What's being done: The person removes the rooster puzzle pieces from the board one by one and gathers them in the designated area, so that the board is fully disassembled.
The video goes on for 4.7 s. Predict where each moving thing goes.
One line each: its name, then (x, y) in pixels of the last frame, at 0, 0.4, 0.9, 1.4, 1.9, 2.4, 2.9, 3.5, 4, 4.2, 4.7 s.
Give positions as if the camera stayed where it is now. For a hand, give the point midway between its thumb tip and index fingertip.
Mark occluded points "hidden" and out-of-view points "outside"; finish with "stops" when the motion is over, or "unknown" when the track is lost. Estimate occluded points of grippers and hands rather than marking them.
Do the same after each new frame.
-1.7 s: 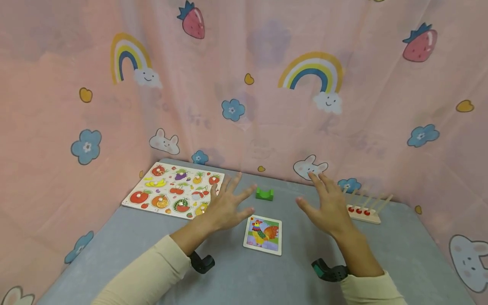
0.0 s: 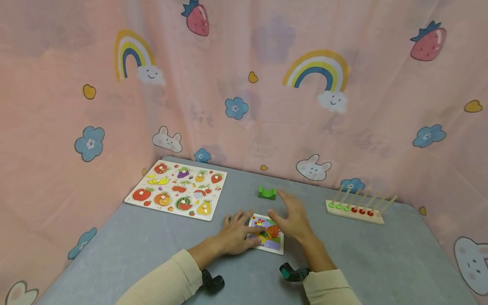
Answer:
rooster head puzzle piece: (258, 222) (258, 222) (257, 220) (256, 220) (256, 220) (256, 220) (258, 219) (268, 212) (285, 210) (292, 211) (307, 213)
right hand: (279, 200) (270, 207) (263, 219) (263, 221) (263, 219) (264, 219) (266, 217) (276, 213) (293, 210) (301, 210) (315, 212)

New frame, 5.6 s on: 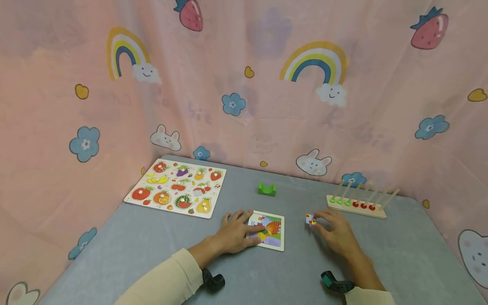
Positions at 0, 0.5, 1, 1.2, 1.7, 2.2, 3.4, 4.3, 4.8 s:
right hand: (320, 219) (317, 223) (318, 224) (317, 224) (318, 213) (309, 202) (284, 198) (275, 206) (272, 212)

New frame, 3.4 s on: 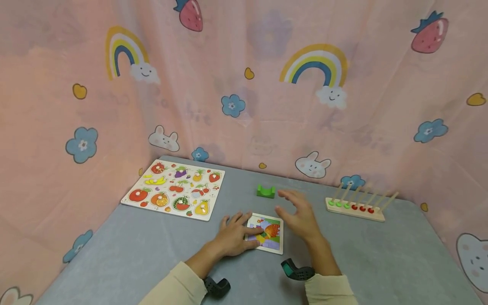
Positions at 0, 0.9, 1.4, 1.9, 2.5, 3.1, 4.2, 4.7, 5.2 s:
right hand: (283, 200) (274, 209) (271, 214) (270, 219) (270, 221) (271, 221) (272, 220) (272, 217) (279, 213)

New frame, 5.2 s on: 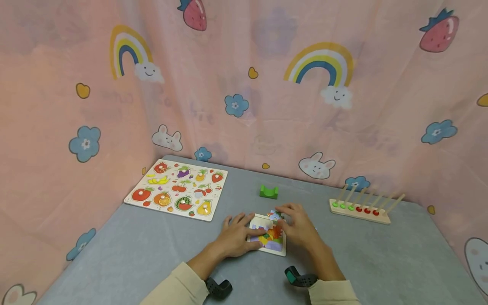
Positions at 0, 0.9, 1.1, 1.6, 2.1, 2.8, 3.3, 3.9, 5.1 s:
light blue puzzle piece: (274, 216) (293, 213) (298, 212) (314, 214) (330, 219) (336, 230) (334, 235) stops
right hand: (282, 214) (302, 211) (307, 211) (323, 213) (338, 217) (344, 226) (342, 232) (343, 233) (322, 199)

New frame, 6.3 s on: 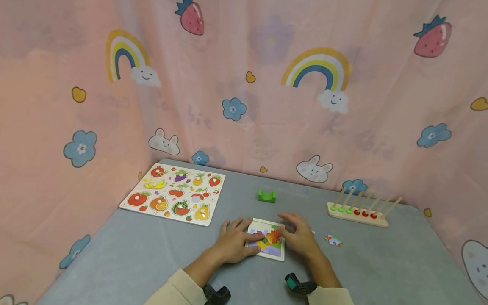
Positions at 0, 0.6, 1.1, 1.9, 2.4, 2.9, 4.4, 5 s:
green and orange tail puzzle piece: (276, 231) (276, 231) (277, 230) (277, 230) (278, 230) (279, 228) (319, 217) (338, 222)
right hand: (284, 221) (280, 226) (280, 229) (281, 228) (283, 226) (285, 222) (326, 216) (346, 219)

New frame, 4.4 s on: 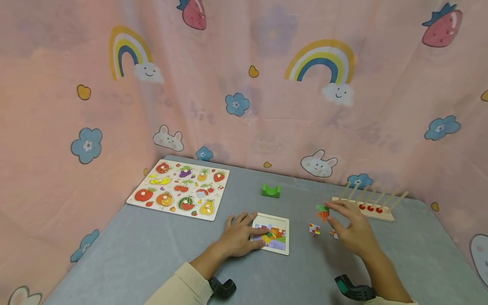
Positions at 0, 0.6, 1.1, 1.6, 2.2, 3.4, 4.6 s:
green and orange tail puzzle piece: (323, 213) (343, 217) (356, 223) (362, 230) (365, 238) (366, 239) hidden
right hand: (330, 211) (351, 215) (362, 219) (370, 227) (371, 234) (367, 212) (337, 205)

